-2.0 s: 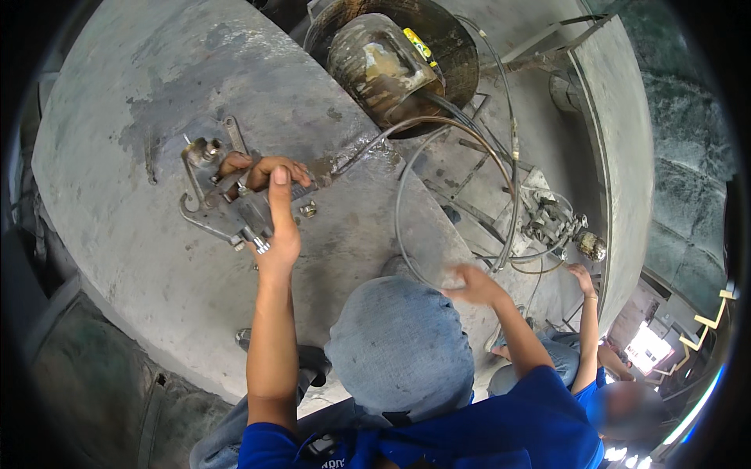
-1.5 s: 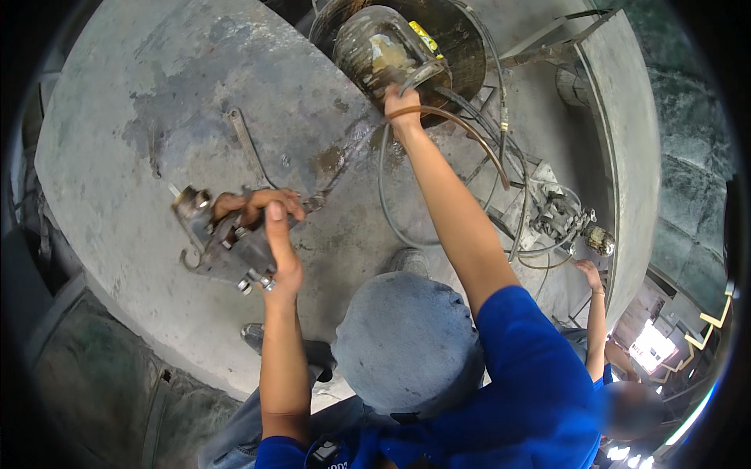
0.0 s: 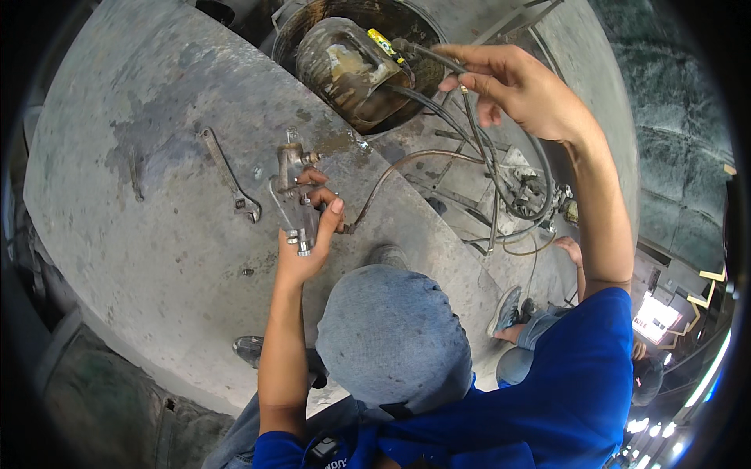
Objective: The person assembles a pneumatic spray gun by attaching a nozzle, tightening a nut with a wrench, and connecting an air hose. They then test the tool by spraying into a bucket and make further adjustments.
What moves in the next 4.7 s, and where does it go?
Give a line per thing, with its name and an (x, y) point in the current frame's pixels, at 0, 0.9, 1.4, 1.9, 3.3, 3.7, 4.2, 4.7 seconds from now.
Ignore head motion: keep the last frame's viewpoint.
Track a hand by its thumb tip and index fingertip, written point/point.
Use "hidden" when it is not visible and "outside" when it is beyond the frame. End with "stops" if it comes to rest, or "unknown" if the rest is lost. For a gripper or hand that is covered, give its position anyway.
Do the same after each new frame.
metal spray gun: (295, 197) (305, 180) (326, 171) (382, 146) outside outside (317, 17) (367, 32)
gray hose with metal fitting: (540, 152) (393, 118) (491, 143) (507, 146) (525, 129) (486, 106) (485, 133) (501, 89)
thin brown hose: (411, 157) (377, 159) (375, 167) (409, 148) (410, 58) (360, 85) (369, 83) (406, 59)
left hand: (340, 200)/(326, 179) (344, 181)/(328, 159) (359, 178)/(344, 156) (397, 163)/(382, 135) (393, 10)/(392, 8) (326, 27)/(325, 24) (335, 48)/(328, 19) (376, 48)/(378, 25)
right hand: (463, 77)/(436, 54) (364, 139)/(351, 113) (363, 138)/(351, 112) (407, 122)/(404, 99) outside outside (361, 11)/(375, 15) (424, 8)/(419, 33)

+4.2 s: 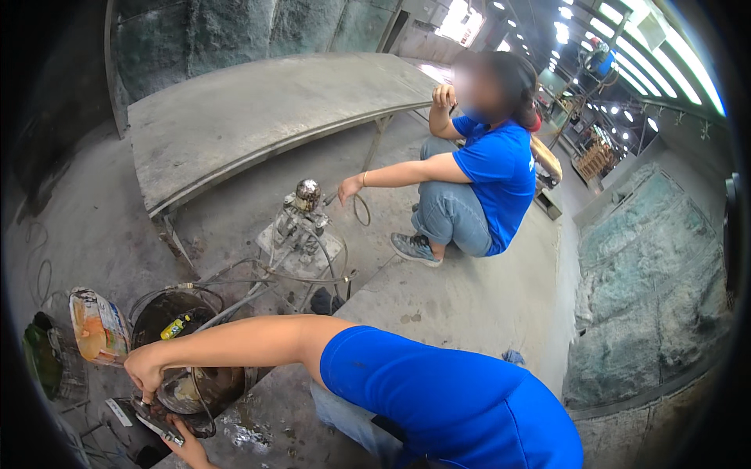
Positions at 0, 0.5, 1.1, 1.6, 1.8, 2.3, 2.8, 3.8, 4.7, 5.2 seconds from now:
metal spray gun: (158, 424) (166, 413) (162, 417) (161, 418) (160, 416) (166, 415) (171, 418) (184, 421) (185, 411) (193, 411)
gray hose with metal fitting: (229, 311) (187, 355) (185, 363) (144, 386) (143, 387) (178, 381) (179, 386) (185, 386) (188, 372) (190, 370)
thin brown hose: (199, 396) (180, 394) (176, 392) (172, 400) (170, 399) (165, 397) (164, 399) hidden hidden (155, 397)
left hand: (178, 419)/(158, 415) (175, 411)/(161, 405) (175, 417)/(161, 408) (172, 417)/(154, 410) (171, 416)/(153, 409) (173, 412)/(156, 407) (179, 416)/(160, 408) (188, 419)/(162, 416) (192, 412)/(167, 408) (200, 417)/(169, 406)
right hand: (152, 403)/(152, 390) (147, 393)/(162, 392) (150, 387)/(145, 374) (149, 399)/(139, 393) (145, 400)/(135, 391) (148, 408)/(146, 394) (150, 403)/(148, 392) (160, 409)/(174, 408) (161, 404)/(171, 399) (176, 407)/(182, 398)

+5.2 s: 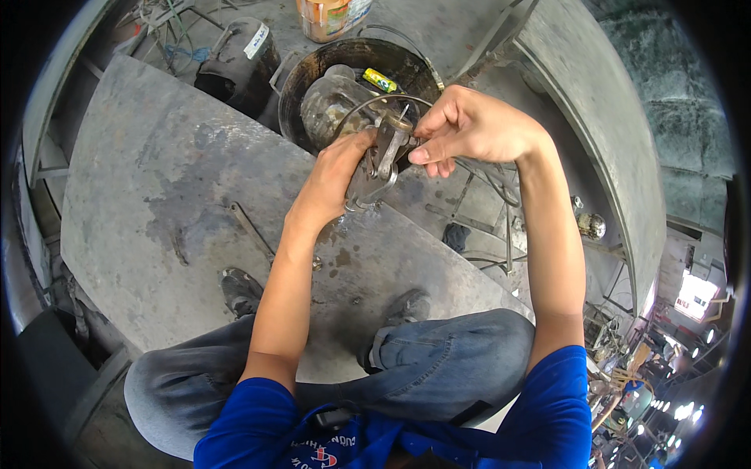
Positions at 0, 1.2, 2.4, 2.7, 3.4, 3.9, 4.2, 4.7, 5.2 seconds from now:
metal spray gun: (380, 162) (240, 120) (278, 118) (309, 116) (121, 175) (315, 116) (441, 116) (537, 126) (523, 178)
gray hose with metal fitting: (487, 178) (442, 206) (404, 255) (389, 205) (677, 176) (569, 261) (573, 257) (571, 264) (566, 262)
thin brown hose: (375, 100) (480, 70) (457, 159) (472, 165) (404, 82) (466, 176) (505, 192) (523, 212) (513, 219)
left hand: (368, 171)/(375, 125) (273, 89)/(288, 62) (303, 97)/(372, 131) (360, 109)/(390, 127) (143, 133)/(179, 140) (369, 126)/(367, 130) (476, 148)/(463, 128) (550, 175)/(547, 127) (513, 189)/(515, 168)
right hand: (407, 151)/(417, 155) (372, 135)/(369, 117) (506, 138)/(479, 164) (393, 4)/(382, 43) unknown

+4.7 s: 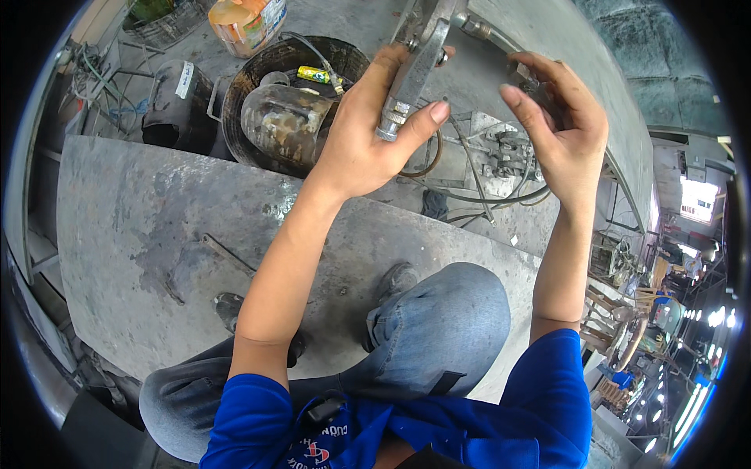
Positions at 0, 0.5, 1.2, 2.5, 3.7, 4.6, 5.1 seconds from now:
metal spray gun: (417, 64) (435, 124) (404, 104) hidden outside outside outside
gray hose with metal fitting: (516, 198) (510, 197) (503, 194) hidden (523, 119) (541, 53) (578, 4)
thin brown hose: (434, 158) (438, 169) (437, 154) hidden outside outside outside
left hand: (448, 109)/(433, 61) (426, 138)/(424, 115) (417, 130)/(400, 99) unknown
right hand: (507, 89)/(517, 60) (489, 87)/(500, 60) (462, 90)/(473, 62) unknown

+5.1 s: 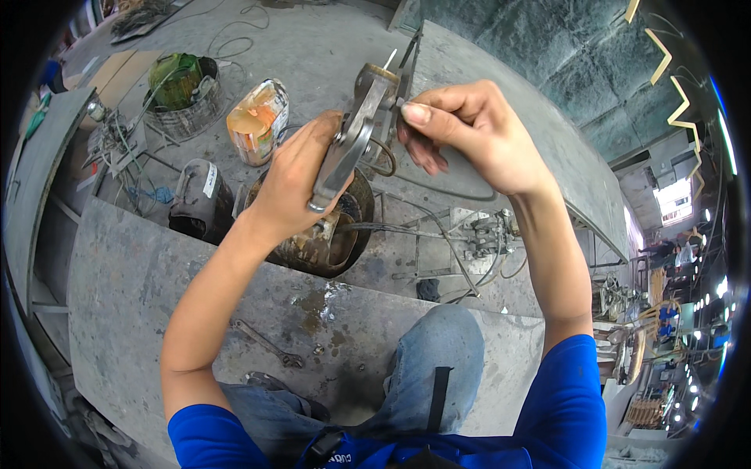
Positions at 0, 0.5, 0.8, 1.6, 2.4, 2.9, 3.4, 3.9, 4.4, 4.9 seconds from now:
metal spray gun: (354, 135) (349, 133) (349, 134) hidden (120, 319) (103, 286) (193, 246) (255, 252) (266, 244) (272, 245)
gray hose with metal fitting: (469, 196) (469, 205) (471, 205) (386, 161) (258, 218) (180, 180) (224, 210) (355, 248) (380, 281) (357, 260)
thin brown hose: (390, 158) (385, 161) (376, 169) hidden (204, 264) (174, 260) (231, 264) (286, 268) (296, 263) (297, 263)
flat dark spanner: (201, 361) (201, 361) (201, 361) (201, 361) (202, 338) (204, 315) (227, 244) (287, 210) (304, 211) (297, 214)
left hand: (342, 150)/(348, 118) (339, 147)/(346, 113) (336, 149)/(341, 115) (216, 140)/(215, 130) (140, 299)/(134, 291) (118, 280)/(115, 274) (200, 259)/(195, 249) (256, 271)/(245, 254) (269, 268)/(254, 246) (273, 270)/(255, 246)
right hand: (403, 113)/(396, 139) (407, 107)/(416, 113) (397, 114)/(401, 113) (303, 237)/(295, 234) (205, 372)/(196, 367) (193, 331)/(205, 328) (213, 189)/(230, 234) (336, 153)/(309, 192) (364, 172)/(324, 191) (341, 196)/(308, 202)

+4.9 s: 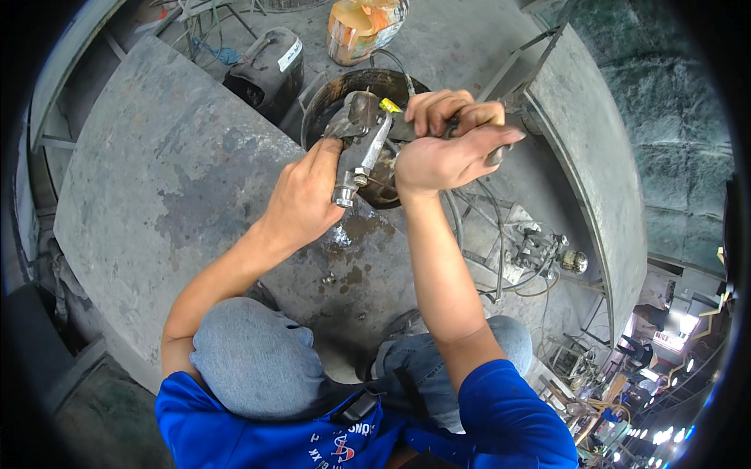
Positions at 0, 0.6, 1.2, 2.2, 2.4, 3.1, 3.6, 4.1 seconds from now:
metal spray gun: (361, 148) (339, 131) (342, 147) (295, 122) (218, 96) (187, 89) (308, 71) (353, 91)
gray hose with metal fitting: (455, 217) (461, 216) (450, 178) (369, 129) (409, 130) (404, 74) (482, 81) (532, 93)
thin brown hose: (381, 184) (355, 165) (366, 175) (343, 181) (276, 189) (333, 147) (472, 131) (496, 138)
flat dark spanner: (446, 129) (406, 144) (416, 114) (426, 119) (363, 127) (298, 192) stops
left hand: (345, 179)/(339, 139) (329, 165)/(323, 132) (327, 176)/(326, 145) (300, 138)/(299, 137) (236, 114)/(241, 114) (213, 113)/(212, 107) (266, 166)/(239, 104) (349, 131)/(351, 103)
right hand: (524, 145)/(460, 124) (434, 153)/(402, 136) (469, 69)/(424, 103) (503, 63)/(447, 89) (331, 81)/(324, 139) (246, 181)/(249, 138) (312, 131)/(317, 58) (363, 163)/(406, 91)

